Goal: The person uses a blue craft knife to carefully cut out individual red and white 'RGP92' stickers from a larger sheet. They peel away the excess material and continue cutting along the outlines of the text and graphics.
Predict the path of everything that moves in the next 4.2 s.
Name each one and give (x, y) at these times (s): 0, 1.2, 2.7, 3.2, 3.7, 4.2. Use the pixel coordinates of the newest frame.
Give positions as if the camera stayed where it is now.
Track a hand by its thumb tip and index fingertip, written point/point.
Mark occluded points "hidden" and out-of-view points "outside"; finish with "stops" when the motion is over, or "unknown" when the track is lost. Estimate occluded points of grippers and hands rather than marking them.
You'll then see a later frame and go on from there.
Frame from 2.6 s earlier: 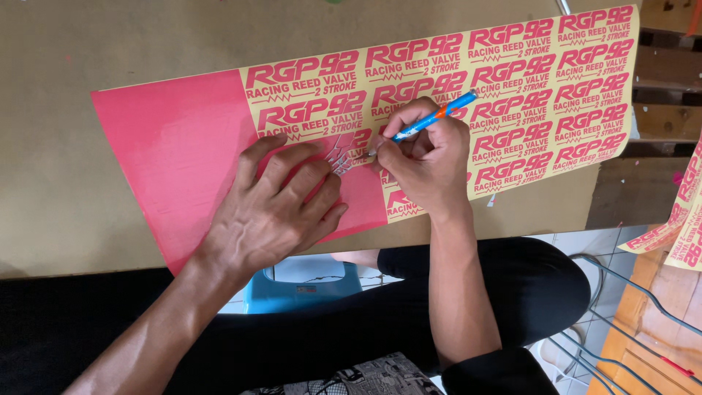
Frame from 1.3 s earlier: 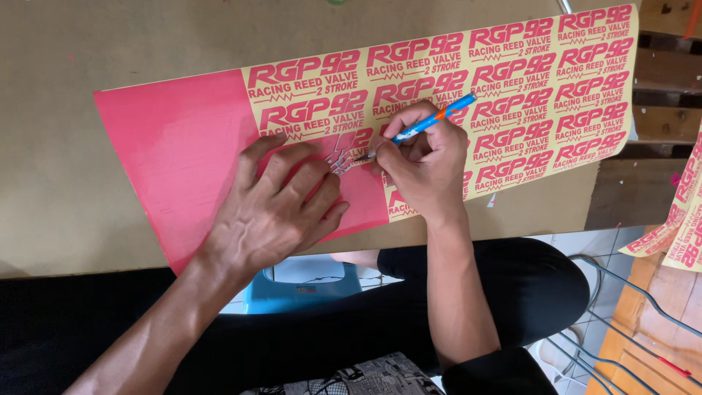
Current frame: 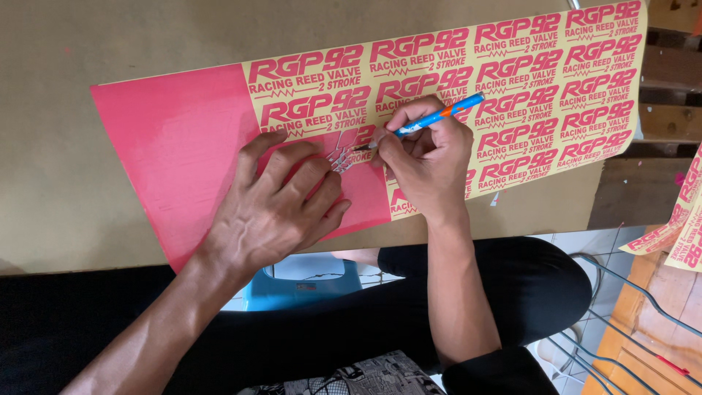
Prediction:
right hand: (388, 136)/(395, 132) (387, 121)/(404, 125) (387, 118)/(401, 117) (385, 113)/(401, 117) (377, 114)/(396, 119) (377, 118)/(392, 122)

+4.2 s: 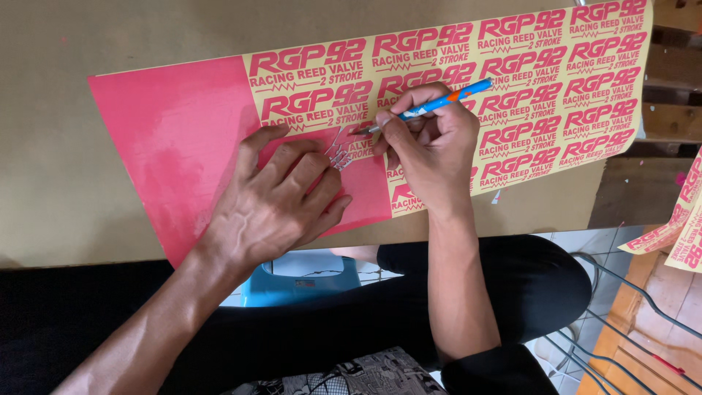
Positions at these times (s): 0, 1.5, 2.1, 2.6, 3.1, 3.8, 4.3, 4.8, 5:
blue craft knife: (428, 108) (427, 111) (424, 112) (438, 112) (427, 118) (421, 120) (419, 119) (425, 118) (435, 113)
red excess vinyl strip: (338, 155) (332, 155) (330, 155) (329, 153) (328, 154) (325, 154) stops
left hand: (352, 186)/(329, 176) (348, 184)/(322, 171) (345, 181)/(317, 170) (337, 176)/(312, 167) (338, 176)/(312, 170) (337, 175)/(310, 171) (336, 175)/(310, 169) (322, 169)/(307, 166) (311, 166)/(304, 166)
right hand: (381, 112)/(396, 116) (384, 118)/(396, 120) (383, 125)/(391, 124) (392, 115)/(411, 117) (384, 128)/(394, 127) (374, 126)/(389, 128) (374, 127)/(387, 132) (374, 124)/(393, 126) (385, 116)/(403, 118)

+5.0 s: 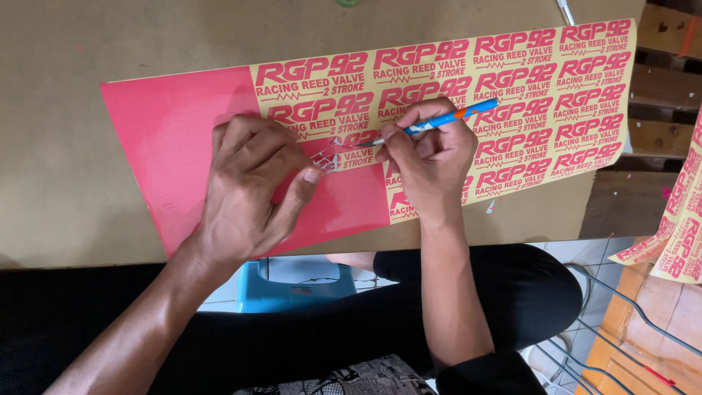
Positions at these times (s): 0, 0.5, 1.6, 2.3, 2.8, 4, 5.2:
blue craft knife: (433, 123) (431, 124) (410, 137) (406, 137) (416, 135) (408, 137) (406, 136)
left hand: (316, 171)/(308, 171) (312, 165)/(302, 169) (325, 167)/(300, 174) (325, 167)/(302, 172) (317, 161)/(298, 170) stops
right hand: (386, 125)/(403, 127) (387, 125)/(402, 127) (375, 154)/(379, 151) (367, 149)/(379, 151) (382, 150)/(385, 146) (368, 150)/(377, 150) (373, 149)/(378, 149)

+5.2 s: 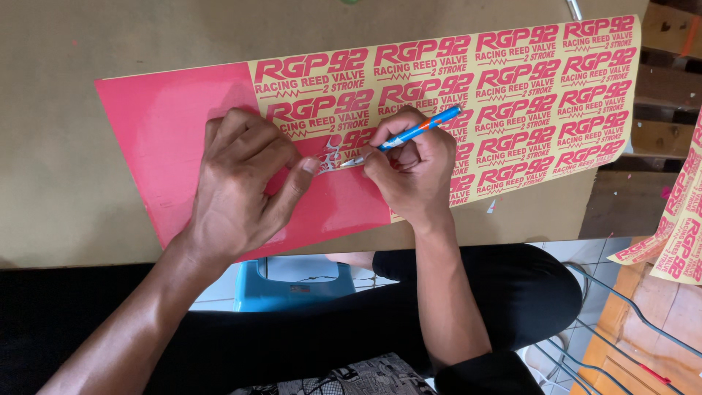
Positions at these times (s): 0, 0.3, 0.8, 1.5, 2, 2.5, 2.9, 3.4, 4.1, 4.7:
blue craft knife: (406, 135) (407, 134) (405, 136) (406, 135) (409, 134) (428, 126) (423, 126) (421, 135) (418, 121) (410, 120)
red excess vinyl strip: (326, 156) (325, 156) (325, 156) (326, 157) (327, 156) (319, 154) (315, 156) (308, 157) stops
left hand: (313, 158)/(292, 170) (311, 160)/(292, 172) (314, 160)/(293, 172) (314, 160)/(293, 172) (315, 159)/(291, 171) (322, 166)/(299, 172) (308, 169)/(289, 170) (297, 164)/(278, 165) (296, 166)/(278, 167) (294, 167)/(269, 175)
right hand: (372, 148)/(377, 148) (373, 148)/(378, 147) (370, 150)/(375, 150) (369, 150)/(377, 150) (373, 151)/(377, 148) (390, 136)/(400, 130) (379, 127)/(392, 129) (375, 136)/(388, 136) (376, 128)/(384, 129) (374, 133)/(378, 132)

